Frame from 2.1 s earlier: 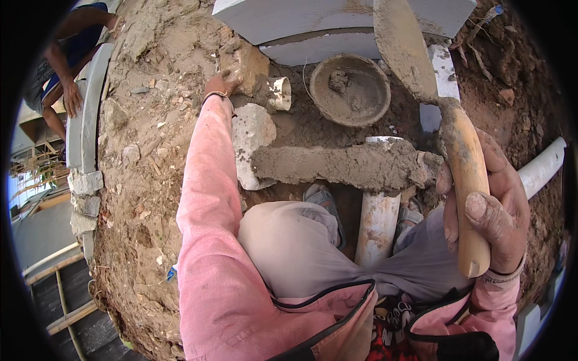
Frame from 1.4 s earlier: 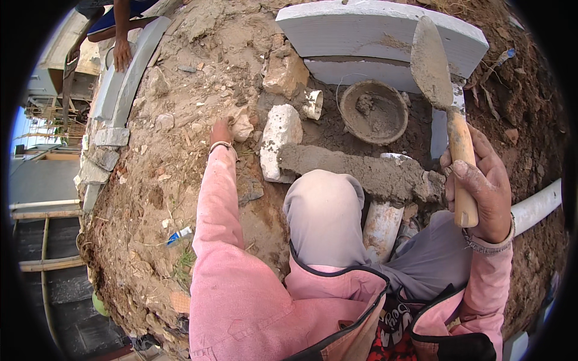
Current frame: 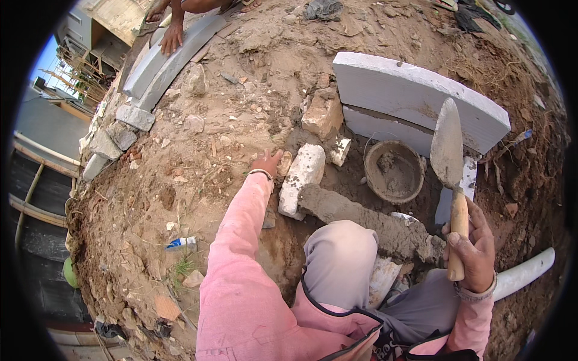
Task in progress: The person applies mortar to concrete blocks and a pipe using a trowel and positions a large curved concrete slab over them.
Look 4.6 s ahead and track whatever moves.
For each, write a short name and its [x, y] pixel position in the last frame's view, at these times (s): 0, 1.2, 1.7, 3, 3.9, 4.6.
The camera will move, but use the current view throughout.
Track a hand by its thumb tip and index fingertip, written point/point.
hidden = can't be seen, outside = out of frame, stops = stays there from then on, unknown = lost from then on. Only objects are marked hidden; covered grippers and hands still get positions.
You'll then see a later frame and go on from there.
wooden-handled trowel: [453, 180] [466, 180] [466, 192] [396, 180] [402, 186] [462, 232]
left hand: [272, 164]/[280, 151] [86, 262]/[86, 258] [245, 225]/[243, 217] [368, 166]/[366, 166] [377, 167]/[374, 166] [421, 273]/[420, 271]
right hand: [455, 236]/[463, 198] [463, 218]/[465, 190] [459, 221]/[453, 201] [409, 194]/[411, 193] [413, 199]/[410, 199] [478, 266]/[478, 245]

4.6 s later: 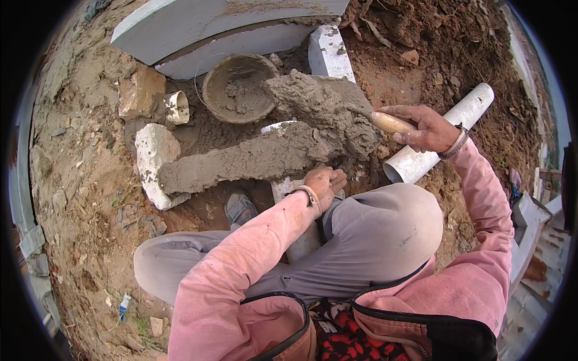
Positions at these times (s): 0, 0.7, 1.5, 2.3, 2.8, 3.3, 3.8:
wooden-handled trowel: [348, 108] [351, 144] [304, 154] [300, 126] [304, 134] [313, 167] [264, 185]
left hand: [333, 173]/[332, 169] [324, 166]/[326, 158] [327, 175]/[325, 159] [329, 174]/[326, 161] [328, 179]/[329, 164] [295, 230]/[295, 217] [227, 277]/[226, 266]
right hand: [396, 138]/[381, 112] [392, 175]/[387, 153] [348, 167]/[337, 154] [345, 146]/[325, 124] [346, 142]/[323, 121] [346, 168]/[322, 145] [280, 206]/[278, 180]

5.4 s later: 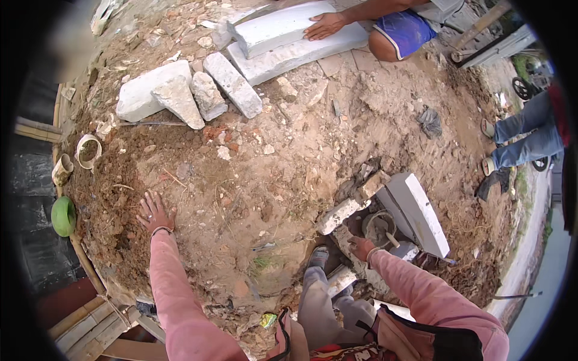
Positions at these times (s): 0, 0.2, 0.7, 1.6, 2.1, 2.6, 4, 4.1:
left hand: [177, 207]/[157, 188] [174, 205]/[155, 185] [348, 243]/[339, 238] [347, 270]/[334, 256] [470, 341]/[474, 314] unknown
right hand: [350, 244]/[350, 236] [371, 274]/[372, 266] [414, 320]/[416, 318] outside unknown

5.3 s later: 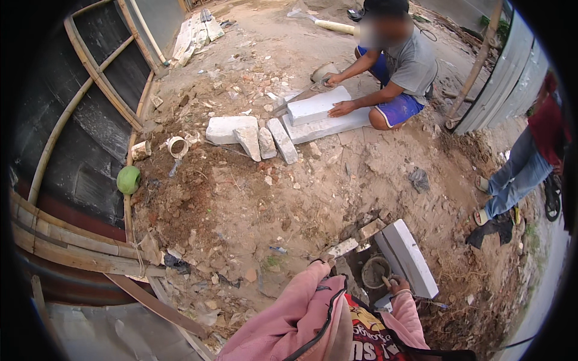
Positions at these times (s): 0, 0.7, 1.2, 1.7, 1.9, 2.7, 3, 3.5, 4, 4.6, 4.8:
left hand: [335, 261]/[330, 257] [309, 273]/[307, 271] [304, 275]/[300, 272] [301, 275]/[305, 266] [319, 273]/[317, 267] [314, 281]/[314, 279] [361, 265]/[359, 260] [371, 273]/[370, 271] [372, 270]/[371, 268] [369, 271]/[367, 268] [343, 270]/[342, 269]
right hand: [391, 280]/[392, 277] [385, 325]/[387, 321] [378, 337]/[378, 336] [370, 335]/[372, 332] [374, 336]/[378, 332] [378, 324]/[380, 321] [392, 284]/[393, 281] [392, 288]/[394, 281] [374, 291]/[377, 285] [382, 294]/[384, 289] [379, 295]/[380, 288]

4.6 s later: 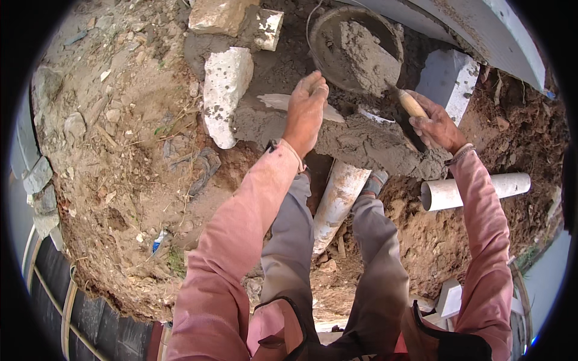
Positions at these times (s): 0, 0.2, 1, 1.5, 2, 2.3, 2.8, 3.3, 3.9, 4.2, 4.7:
wooden-handled trowel: [387, 77] [352, 111] [164, 179] [230, 190] [191, 160] [217, 165] [210, 145] [237, 149] [271, 150] [352, 160] [318, 123]
left hand: [324, 85]/[318, 75] [255, 161]/[260, 150] [199, 158]/[215, 142] [215, 160]/[230, 144] [224, 154]/[244, 138] [224, 160]/[244, 140] unknown
right hand: [413, 121]/[405, 95] [408, 164]/[396, 124] [267, 192]/[268, 162] [330, 211]/[325, 180] [290, 106]/[293, 96] [320, 106]/[320, 97] [300, 85]/[288, 80] [318, 128]/[329, 125] [350, 141]/[342, 123] [404, 157]/[397, 141] [355, 153]/[351, 126]

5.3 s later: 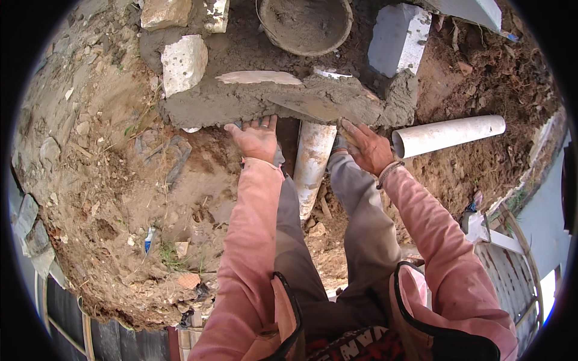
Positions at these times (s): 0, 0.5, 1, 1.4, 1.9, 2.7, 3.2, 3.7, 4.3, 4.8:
wooden-handled trowel: [316, 113] [323, 115] [347, 150] [349, 146] [283, 127] [344, 9] [312, 15] [312, 15] hidden hidden
left hand: [224, 126]/[248, 110] [223, 123]/[246, 109] [222, 127]/[244, 115] [263, 135]/[276, 133] [238, 196]/[241, 188] [233, 222]/[229, 214] [97, 246]/[91, 240] [80, 225]/[67, 227] [77, 225]/[66, 223] [81, 224]/[69, 222]
right hand: [352, 149]/[345, 121] [354, 151]/[348, 126] [371, 182]/[369, 162] [375, 173]/[371, 155] [316, 163]/[311, 145] [379, 33]/[377, 13] [240, 117]/[240, 88] unknown

